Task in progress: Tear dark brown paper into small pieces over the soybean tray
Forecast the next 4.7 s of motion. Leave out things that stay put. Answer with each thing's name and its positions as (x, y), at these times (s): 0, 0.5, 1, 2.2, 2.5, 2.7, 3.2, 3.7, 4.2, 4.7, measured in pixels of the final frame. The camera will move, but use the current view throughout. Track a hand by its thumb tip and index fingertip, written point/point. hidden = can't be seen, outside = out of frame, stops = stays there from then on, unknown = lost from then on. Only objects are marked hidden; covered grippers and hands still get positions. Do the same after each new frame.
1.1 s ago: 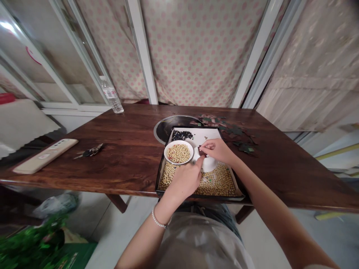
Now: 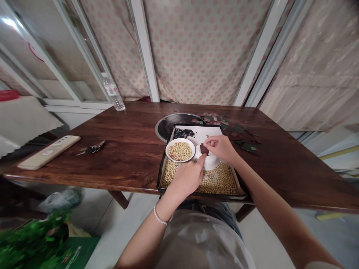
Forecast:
right hand: (207, 147)/(204, 148) (206, 146)/(204, 147) (208, 145)/(205, 146) (206, 147)/(204, 148) (207, 147)/(205, 148) (208, 146)/(206, 147) (214, 135)/(213, 136) (219, 136)/(213, 128) (213, 133)/(208, 133) (198, 130)/(197, 126)

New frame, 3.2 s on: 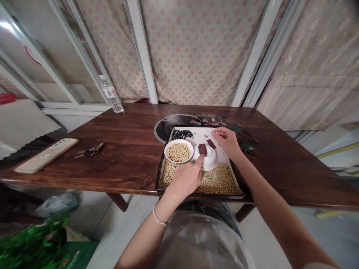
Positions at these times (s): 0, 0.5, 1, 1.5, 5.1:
right hand: (213, 135)/(211, 136) (217, 137)/(212, 129) (211, 134)/(207, 134) (196, 131)/(195, 127) (224, 173)/(218, 171)

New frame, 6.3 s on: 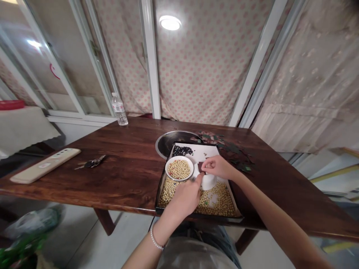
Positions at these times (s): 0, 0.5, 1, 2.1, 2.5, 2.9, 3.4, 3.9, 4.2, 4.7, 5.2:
right hand: (205, 168)/(204, 170) (207, 160)/(206, 162) (200, 171)/(194, 157) (219, 202)/(213, 181) (220, 210)/(209, 179) (211, 203)/(209, 206) (212, 203)/(210, 206) (201, 169)/(200, 171) (201, 168)/(200, 169) (202, 164)/(200, 166) (216, 154)/(212, 153)

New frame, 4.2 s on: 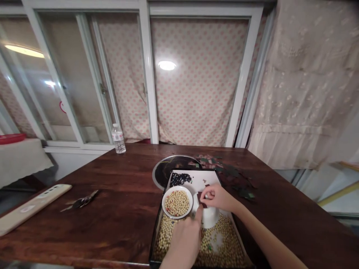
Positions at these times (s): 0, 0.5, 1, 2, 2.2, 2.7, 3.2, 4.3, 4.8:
right hand: (204, 201)/(203, 202) (204, 196)/(202, 199) (218, 182)/(215, 180) (190, 195)/(186, 192) (206, 204)/(208, 209) (200, 258)/outside outside (232, 220)/(221, 222) (234, 249)/(224, 250)

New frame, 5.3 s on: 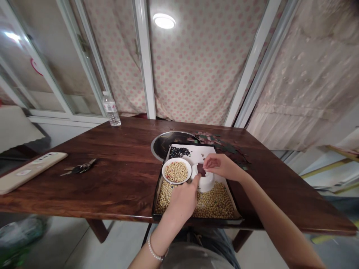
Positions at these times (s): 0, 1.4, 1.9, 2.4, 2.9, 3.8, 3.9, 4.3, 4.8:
right hand: (206, 172)/(205, 168) (204, 174)/(202, 166) (208, 168)/(211, 165) (205, 168)/(209, 166) (205, 166)/(212, 166) (205, 164)/(210, 166) (207, 162)/(212, 165) (207, 162)/(211, 165) (217, 149)/(224, 156)

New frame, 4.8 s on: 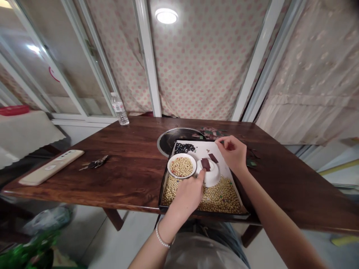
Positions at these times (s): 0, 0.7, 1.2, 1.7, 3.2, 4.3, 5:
right hand: (221, 143)/(228, 150) (222, 190)/(211, 177) (221, 203)/(218, 208) (225, 184)/(222, 188) (207, 165)/(204, 164) (213, 165)/(214, 163) (210, 164)/(209, 165)

